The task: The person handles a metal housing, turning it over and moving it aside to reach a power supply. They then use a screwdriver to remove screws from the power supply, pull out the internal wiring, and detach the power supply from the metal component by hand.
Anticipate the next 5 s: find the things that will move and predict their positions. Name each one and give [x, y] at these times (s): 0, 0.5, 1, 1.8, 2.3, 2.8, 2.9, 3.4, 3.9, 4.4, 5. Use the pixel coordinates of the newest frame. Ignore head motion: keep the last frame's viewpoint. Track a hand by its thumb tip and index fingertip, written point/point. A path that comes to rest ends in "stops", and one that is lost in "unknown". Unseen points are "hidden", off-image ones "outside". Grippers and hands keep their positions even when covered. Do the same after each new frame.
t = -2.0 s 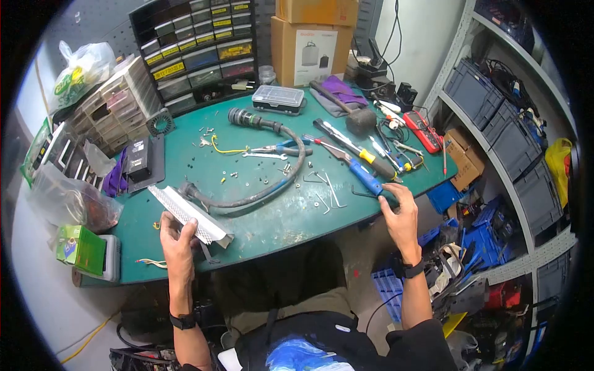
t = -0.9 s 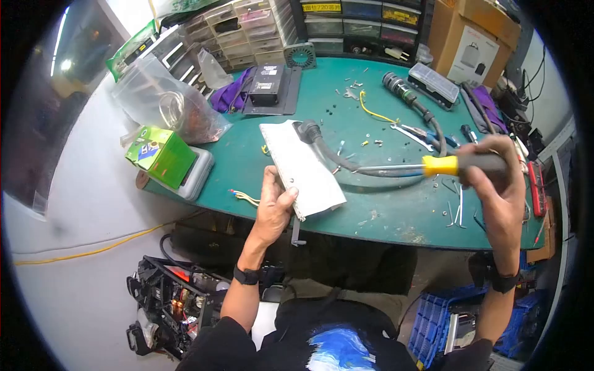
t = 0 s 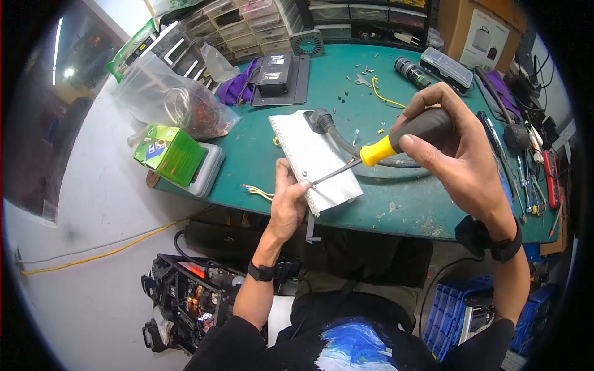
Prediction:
yellow and black screwdriver: [379, 151] [369, 146] [375, 146] [380, 145] [409, 120] [490, 154] [505, 155] [481, 162] [386, 151] stops
dark gray bracket with thin arm: [310, 228] [314, 226] [317, 226] [318, 225] [319, 225] [318, 225] [318, 224] stops
right hand: [405, 143]/[411, 115] [399, 134]/[403, 107] [403, 129]/[408, 107] [410, 131]/[414, 105] [445, 98]/[446, 85] [509, 156]/[514, 151] [525, 163]/[529, 159] [513, 164]/[516, 151] [419, 135]/[426, 118] [423, 130]/[427, 114] [424, 130]/[428, 113]

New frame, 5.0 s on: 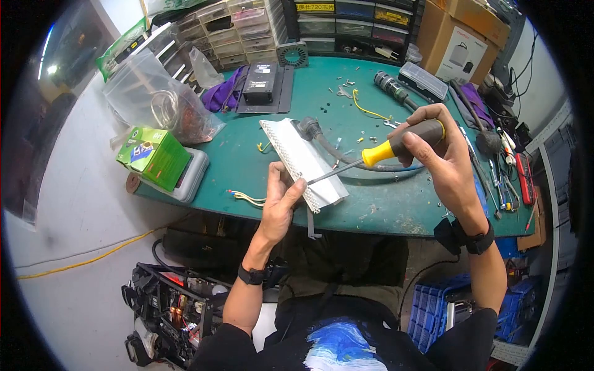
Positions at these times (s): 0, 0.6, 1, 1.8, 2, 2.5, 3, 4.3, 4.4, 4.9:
yellow and black screwdriver: [378, 153] [371, 142] [367, 141] [363, 142] [365, 151] [358, 152] [352, 143] [358, 140] [360, 140] [364, 141]
left hand: [302, 181]/[296, 169] [300, 182]/[296, 168] [300, 181]/[296, 168] [286, 165]/[292, 166] [280, 164]/[288, 157] [278, 165]/[281, 162] [280, 165]/[289, 158] [281, 161]/[295, 156] stops
right hand: [408, 136]/[410, 122] [393, 111]/[396, 116] [388, 99]/[396, 110] [376, 107]/[391, 129] [374, 118]/[390, 140] [360, 143]/[384, 137] [364, 124]/[367, 98] [379, 125]/[382, 90] [379, 125]/[383, 91] [387, 122]/[391, 97]

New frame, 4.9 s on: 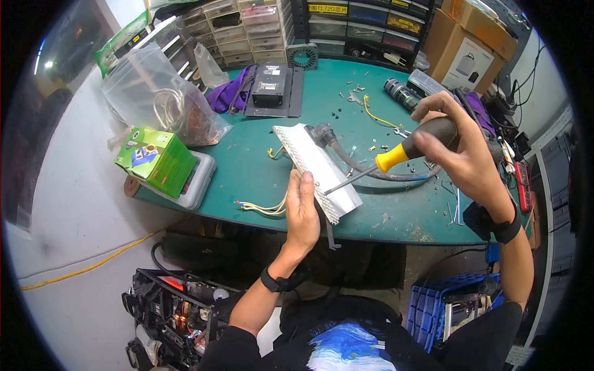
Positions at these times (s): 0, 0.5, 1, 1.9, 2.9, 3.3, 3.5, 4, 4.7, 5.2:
yellow and black screwdriver: [392, 158] [393, 156] [396, 158] [398, 141] [389, 150] [389, 149] [386, 147] [388, 148] [390, 148] [376, 141]
right hand: [416, 142]/[418, 116] [420, 141]/[421, 109] [422, 133]/[422, 114] [425, 134]/[427, 119] [415, 133]/[417, 119] [414, 125]/[414, 119] [409, 121]/[413, 120] unknown

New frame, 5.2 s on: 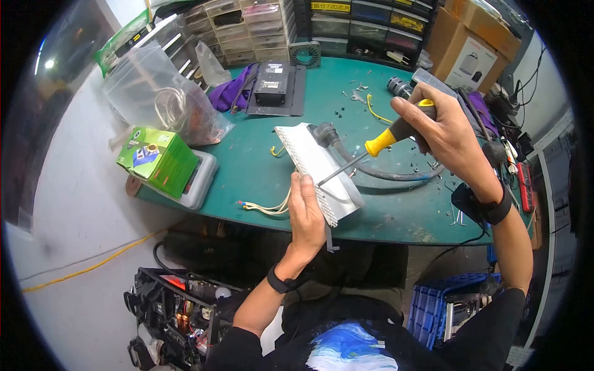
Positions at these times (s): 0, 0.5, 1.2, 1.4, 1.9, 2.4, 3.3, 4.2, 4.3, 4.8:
white metal housing with attached cable and wires: [320, 173] [321, 173] [322, 172] [322, 172] [321, 172] [321, 172] [320, 172] [320, 170] [321, 169] [329, 163]
yellow and black screwdriver: [381, 142] [377, 142] [394, 145] [394, 147] [387, 148] [387, 147] [394, 154] [393, 153] [395, 153] [433, 144]
dark gray bracket with thin arm: [329, 238] [331, 236] [330, 234] [329, 233] [332, 232] [332, 232] [330, 230] [332, 228] [331, 226] [327, 193]
left hand: [307, 178]/[314, 174] [305, 176]/[312, 170] [305, 176]/[318, 168] [307, 176]/[317, 172] [307, 175]/[316, 169] [306, 175]/[318, 173] [308, 175]/[321, 176] [310, 175]/[318, 185] [311, 175]/[318, 186] [318, 180]/[310, 186]
right hand: [394, 107]/[408, 118] [400, 111]/[396, 96] [408, 124]/[407, 102] [404, 112]/[409, 107] [412, 125]/[407, 98] [408, 119]/[409, 103] [421, 131]/[420, 111] [418, 138]/[417, 115] [422, 136]/[419, 115] [454, 141]/[454, 131]

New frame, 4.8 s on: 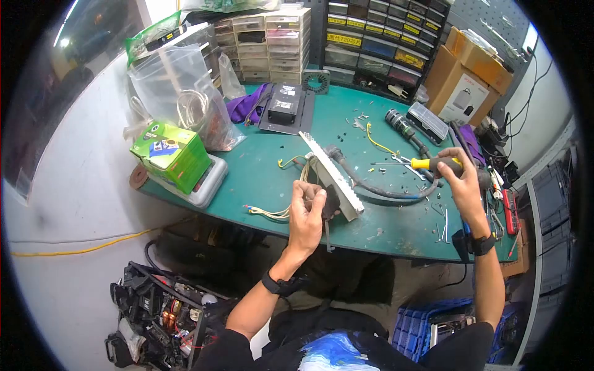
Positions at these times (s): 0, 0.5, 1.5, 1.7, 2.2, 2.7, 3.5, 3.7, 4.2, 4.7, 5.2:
white metal housing with attached cable and wires: [333, 176] [336, 178] [340, 176] [346, 172] [346, 164] [348, 170] [346, 171] [348, 169] [350, 162] [345, 160] [348, 165]
yellow and black screwdriver: [421, 164] [425, 187] [449, 235] [449, 235] [449, 235] [449, 235] [478, 194] [481, 190] [477, 196] stops
dark gray bracket with thin arm: [328, 204] [293, 177] [287, 177] [287, 178] [284, 175] stops
left hand: [322, 190]/[314, 195] [294, 174]/[282, 171] [279, 184]/[274, 177] [278, 183]/[280, 177] [355, 207]/[361, 185] [361, 219]/[368, 181] [359, 220]/[365, 186] [360, 221]/[366, 185] [363, 210]/[365, 181] [357, 213]/[362, 177] [337, 216]/[348, 198]
right hand: [440, 164]/[440, 156] [439, 190]/[438, 185] [354, 195]/[351, 163] [366, 183]/[362, 161] [363, 188]/[366, 157] [397, 248]/[399, 206] [435, 239]/[434, 231] [473, 193]/[475, 186] [428, 180]/[430, 169] [363, 172]/[368, 162] [361, 165]/[367, 157]

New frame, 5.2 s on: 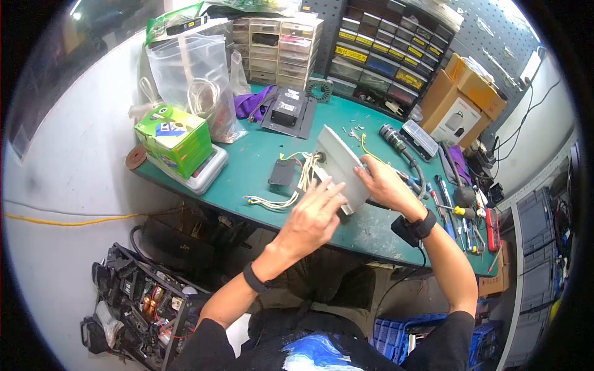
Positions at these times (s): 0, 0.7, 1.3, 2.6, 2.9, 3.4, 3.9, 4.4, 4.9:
white metal housing with attached cable and wires: [343, 169] [397, 132] [399, 195] [350, 200] [339, 212] [339, 212] [369, 180] [406, 188] [409, 193]
left hand: [330, 213]/[343, 197] [292, 176]/[291, 165] [354, 195]/[348, 176] [336, 193]/[337, 177] [325, 203]/[329, 184] [325, 202]/[328, 182] [356, 180]/[352, 170] [378, 181]/[376, 166] [379, 188]/[377, 172]
right hand: [356, 168]/[361, 162] [417, 138]/[410, 133] [418, 226]/[422, 212] [346, 231]/[348, 221] [329, 247]/[331, 236] [330, 245]/[336, 234] [375, 212]/[391, 207] [415, 200]/[422, 197] [420, 202]/[426, 195]

